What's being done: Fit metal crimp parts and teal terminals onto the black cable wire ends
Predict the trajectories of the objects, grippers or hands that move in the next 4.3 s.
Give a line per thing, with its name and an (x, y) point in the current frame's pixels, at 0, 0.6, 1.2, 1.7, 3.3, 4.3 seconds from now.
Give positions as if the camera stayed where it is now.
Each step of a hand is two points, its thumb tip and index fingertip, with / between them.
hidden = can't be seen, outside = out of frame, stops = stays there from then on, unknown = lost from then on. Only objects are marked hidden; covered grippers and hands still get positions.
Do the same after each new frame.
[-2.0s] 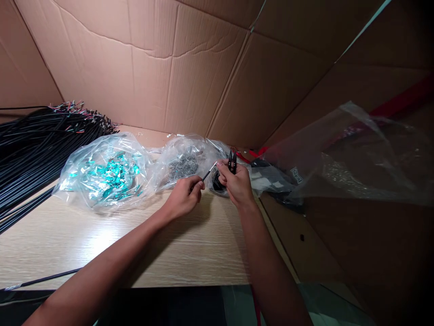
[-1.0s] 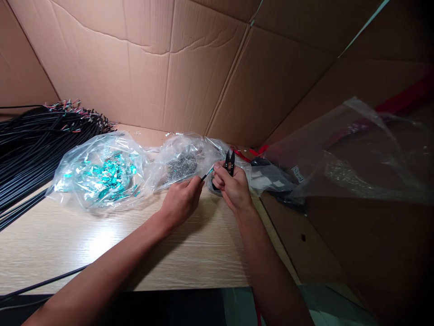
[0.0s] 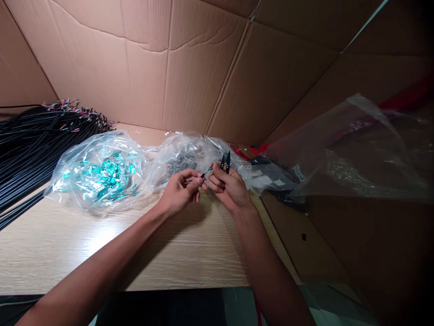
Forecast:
black thread snips: (225, 164) (220, 164) (219, 166) (219, 165) (221, 164) (208, 169)
left hand: (210, 176)/(202, 180) (207, 178)/(201, 177) (205, 178)/(201, 177) (207, 180)/(203, 177) (200, 178)/(200, 180) unknown
right hand: (212, 163)/(207, 169) (205, 168)/(206, 175) stops

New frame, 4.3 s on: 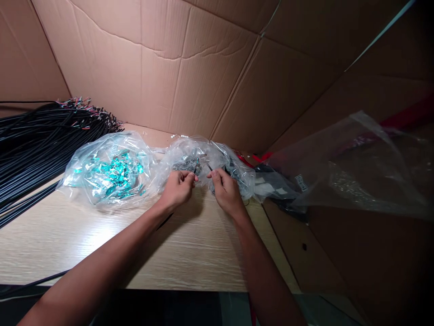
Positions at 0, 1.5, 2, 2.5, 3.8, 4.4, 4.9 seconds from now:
black cable with stripped wire ends: hidden (166, 184) (115, 171) (118, 166) (119, 164) stops
black thread snips: (213, 173) (190, 183) (138, 165) (141, 161) (141, 160) (144, 162) (145, 162)
right hand: (212, 170)/(208, 178) (176, 179)/(185, 190) (125, 166)/(144, 175) (127, 162)/(143, 170) (125, 160)/(140, 169) (127, 163)/(144, 172) (128, 163)/(146, 173)

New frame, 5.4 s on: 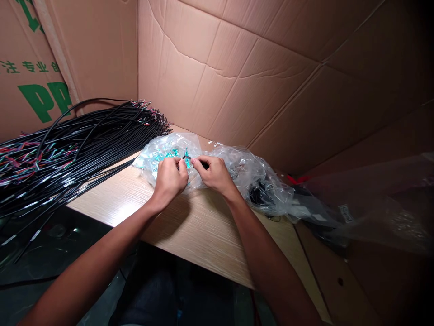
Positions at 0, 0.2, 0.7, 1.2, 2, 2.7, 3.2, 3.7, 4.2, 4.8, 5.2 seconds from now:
left hand: (183, 161)/(186, 171) (182, 163)/(186, 172) (182, 162)/(186, 175) (182, 163)/(184, 174) (180, 166)/(179, 171) stops

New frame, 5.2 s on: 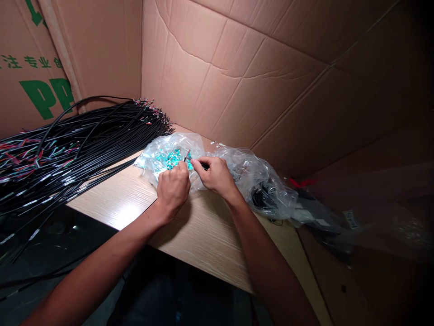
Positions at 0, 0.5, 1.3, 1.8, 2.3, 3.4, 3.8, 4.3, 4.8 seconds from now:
black cable with stripped wire ends: (184, 159) (186, 161) (229, 178) (248, 186) (246, 189) (249, 193) (248, 193) (247, 193) (249, 196)
black thread snips: (201, 164) (206, 157) (252, 167) (273, 179) (274, 184) (274, 185) (275, 186) (273, 187) (271, 186)
left hand: (182, 170)/(180, 172) (184, 168)/(181, 172) (228, 179)/(227, 190) (251, 186)/(244, 195) (240, 193)/(234, 197) (247, 197)/(239, 203) (247, 196)/(238, 201) (246, 196)/(237, 201) (250, 200)/(240, 204)
right hand: (191, 160)/(197, 172) (204, 152)/(201, 165) (243, 163)/(230, 170) (264, 175)/(245, 176) (265, 179)/(247, 182) (265, 182)/(250, 185) (265, 183)/(250, 185) (261, 183)/(249, 185) (259, 185)/(249, 186)

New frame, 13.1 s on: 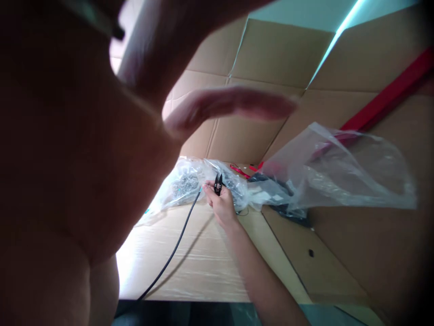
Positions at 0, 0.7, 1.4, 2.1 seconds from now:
black cable with stripped wire ends: (183, 231) (177, 248) (173, 250) (170, 253)

